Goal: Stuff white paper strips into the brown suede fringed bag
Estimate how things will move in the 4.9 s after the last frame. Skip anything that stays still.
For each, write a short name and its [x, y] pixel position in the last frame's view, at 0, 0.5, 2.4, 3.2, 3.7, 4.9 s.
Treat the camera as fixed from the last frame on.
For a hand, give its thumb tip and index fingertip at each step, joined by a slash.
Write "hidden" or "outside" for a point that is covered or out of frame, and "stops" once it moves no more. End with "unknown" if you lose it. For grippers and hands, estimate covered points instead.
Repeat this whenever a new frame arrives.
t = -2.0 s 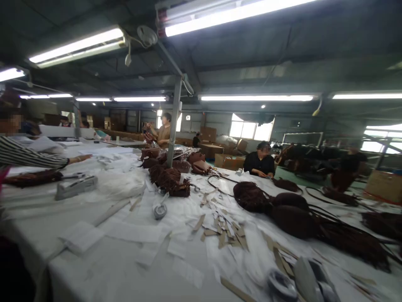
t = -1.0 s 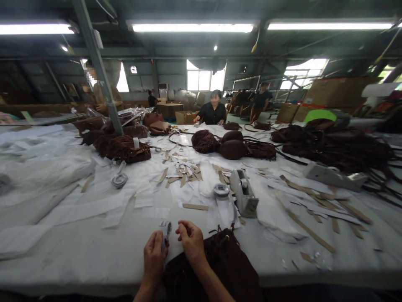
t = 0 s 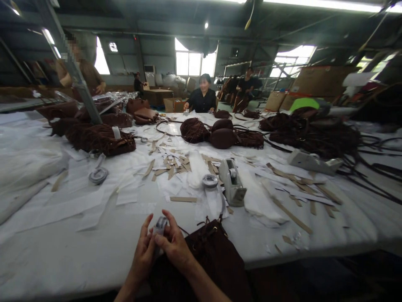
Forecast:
brown suede fringed bag: [204, 264] [204, 264] [213, 281] [179, 251] [182, 238] [181, 247]
paper-wrapped coiled strap: [160, 228] [154, 234] [156, 256] [145, 216] stops
small white paper sheet: [141, 207] [141, 207] [141, 207] [141, 207] [151, 195] [158, 222]
left hand: [157, 231]/[152, 215] [154, 228]/[152, 216] [191, 249]/[191, 243] [159, 230]/[158, 216] [174, 184]/[169, 186] [150, 216]/[155, 213]
right hand: [157, 236]/[163, 210] [191, 223]/[192, 216] [191, 270]/[187, 267] [181, 226]/[178, 230] [187, 224]/[182, 231] [186, 231]/[183, 234]

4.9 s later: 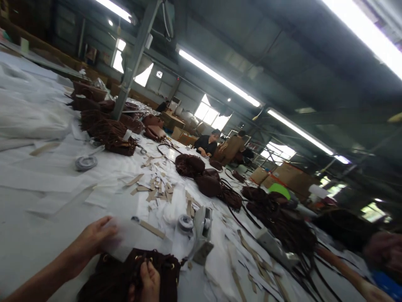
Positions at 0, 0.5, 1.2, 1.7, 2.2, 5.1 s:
brown suede fringed bag: [133, 277] [127, 278] [125, 283] [124, 281] [115, 286] [115, 286]
small white paper sheet: [122, 237] [135, 296] [133, 289] [143, 288] [138, 272] [120, 293]
left hand: [124, 227]/[126, 226] outside [144, 272]/[147, 285] [145, 269]/[148, 274] [144, 273]/[144, 280] unknown
right hand: [146, 260]/[137, 264] [155, 257]/[154, 273] [156, 267]/[151, 265] [160, 281]/[166, 275] [140, 283]/[135, 283] [136, 262]/[132, 281]

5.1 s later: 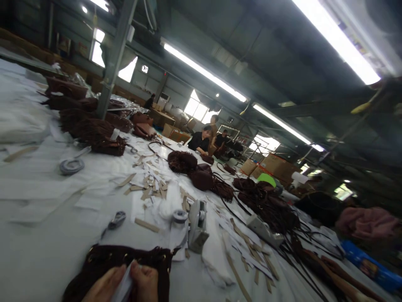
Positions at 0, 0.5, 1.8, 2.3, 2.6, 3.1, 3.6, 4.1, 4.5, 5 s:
small white paper sheet: [124, 284] [126, 276] [129, 277] [127, 275] [123, 278] [120, 282] [119, 273] [124, 278] stops
right hand: [138, 256]/[134, 273] [136, 255]/[130, 281] [203, 236]/[201, 243] [183, 250]/[182, 259] [134, 261]/[137, 277] [129, 260]/[135, 284] [131, 267]/[131, 290] [132, 265]/[127, 282] [185, 236]/[181, 245] [203, 220]/[202, 228]

